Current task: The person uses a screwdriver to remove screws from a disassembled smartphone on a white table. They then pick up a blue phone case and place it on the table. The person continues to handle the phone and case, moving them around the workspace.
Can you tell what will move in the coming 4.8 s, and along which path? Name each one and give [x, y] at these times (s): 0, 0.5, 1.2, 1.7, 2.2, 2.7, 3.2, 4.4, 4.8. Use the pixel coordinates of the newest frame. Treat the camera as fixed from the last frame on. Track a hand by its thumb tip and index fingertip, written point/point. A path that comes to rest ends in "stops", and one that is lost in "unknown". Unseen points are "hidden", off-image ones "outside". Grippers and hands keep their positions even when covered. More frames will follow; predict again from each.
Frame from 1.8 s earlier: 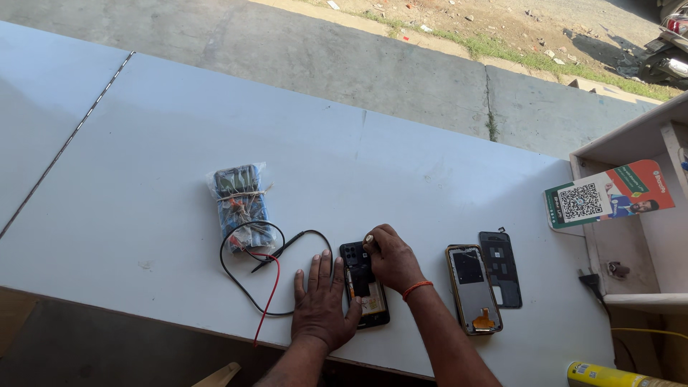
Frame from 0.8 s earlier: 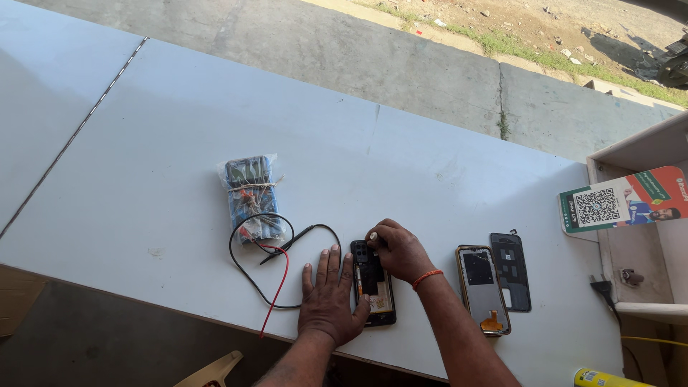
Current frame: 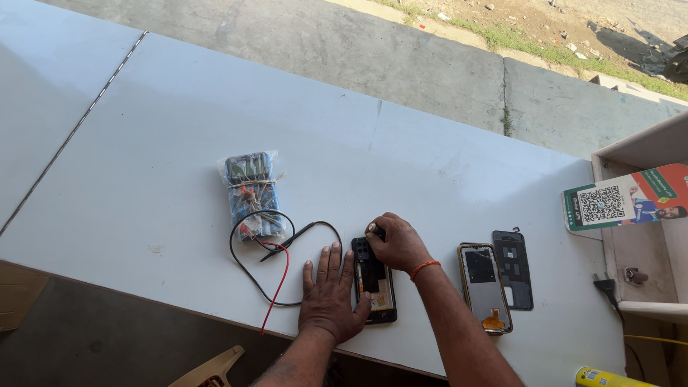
blue precision screwdriver with white cap: [374, 229] [370, 230] [376, 226] [422, 212] [403, 233] [399, 233] [394, 234] [375, 229] [378, 226]
right hand: [369, 234]/[372, 238] [370, 235]/[371, 236] [369, 232]/[370, 233] [411, 212]/[404, 215] [392, 232]/[397, 224] [388, 232]/[392, 225] [383, 232]/[385, 226] [363, 228]/[375, 224] [368, 227]/[369, 215]

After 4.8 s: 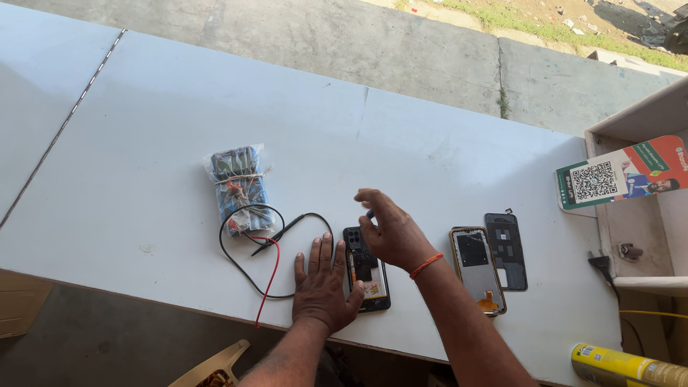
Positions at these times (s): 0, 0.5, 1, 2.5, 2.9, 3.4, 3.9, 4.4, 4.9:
right hand: [359, 216]/[360, 204] [357, 215]/[369, 206] [357, 220]/[361, 210] [362, 222]/[367, 210] [361, 221]/[366, 208] [364, 220]/[370, 207] [360, 222]/[367, 211] [356, 225]/[349, 212] [346, 220]/[349, 204]

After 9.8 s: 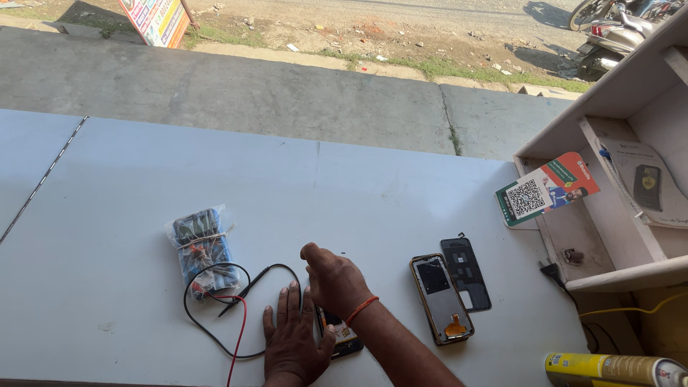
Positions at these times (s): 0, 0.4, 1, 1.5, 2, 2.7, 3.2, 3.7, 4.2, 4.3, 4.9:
blue precision screwdriver with white cap: hidden hidden hidden [386, 267] [369, 264] [434, 278] [420, 290] [407, 302] [394, 313] [409, 307] [404, 319]
black smartphone with exposed battery: [337, 317] [337, 317] [337, 317] [337, 317] [337, 317] [337, 317] [337, 317] [343, 308] [372, 283] [382, 281] [380, 278]
left hand: [328, 329]/[304, 289] [329, 329]/[304, 288] [329, 329]/[305, 288] [331, 329]/[305, 287] [334, 328]/[309, 286] [332, 330]/[308, 288] [317, 326]/[311, 288] stops
right hand: [308, 267]/[309, 255] [312, 265]/[317, 258] [310, 272]/[312, 259] [372, 265]/[385, 253] [358, 263]/[368, 250] [428, 273]/[451, 259] [345, 354]/[371, 312] [327, 353]/[368, 311] [386, 314]/[392, 305] [399, 306]/[401, 308] [392, 307]/[396, 302]

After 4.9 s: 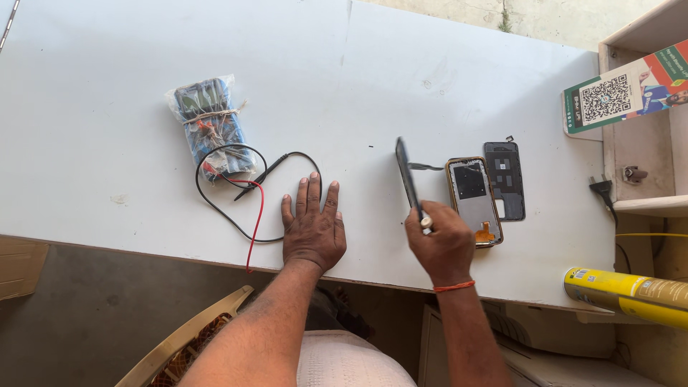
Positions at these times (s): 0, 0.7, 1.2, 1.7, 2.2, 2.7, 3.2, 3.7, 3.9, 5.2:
blue precision screwdriver with white cap: [426, 224] [401, 220] [379, 244] [423, 239] [413, 231] [422, 231] [414, 228] [397, 234] [395, 238] [393, 252]
black smartphone with exposed battery: [409, 181] [381, 177] [363, 194] [369, 198] stops
left hand: [334, 217]/[332, 183] [338, 215]/[328, 181] [337, 215]/[328, 182] [347, 221]/[329, 182] [349, 221]/[330, 182] [349, 221]/[330, 182] [350, 221]/[331, 183] [351, 222]/[330, 183] stops
right hand: [415, 211]/[420, 206] [389, 207]/[395, 199] [363, 232]/[374, 218] [409, 230]/[412, 226] [409, 226]/[412, 227] [411, 226]/[414, 226] [406, 226]/[410, 224] [390, 232]/[391, 227] [389, 235]/[390, 229] [386, 248]/[388, 238]

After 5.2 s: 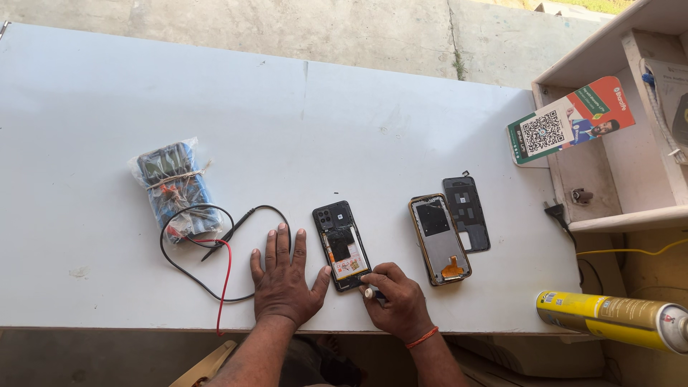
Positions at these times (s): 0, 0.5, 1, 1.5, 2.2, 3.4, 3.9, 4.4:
blue precision screwdriver with white cap: [371, 292] [404, 267] [390, 285] [369, 284] hidden [373, 282] [380, 282] [386, 280]
left hand: [325, 271]/[299, 232] [335, 275]/[299, 231] [338, 277]/[299, 231] [338, 279]/[297, 230] [336, 277]/[295, 231] [339, 276]/[298, 229] stops
right hand: [363, 289]/[365, 279] [412, 270]/[411, 261] [384, 286]/[392, 275] [366, 293]/[367, 268] [359, 288]/[365, 278] [359, 282]/[374, 274] [368, 281]/[381, 269] [373, 284]/[384, 267]

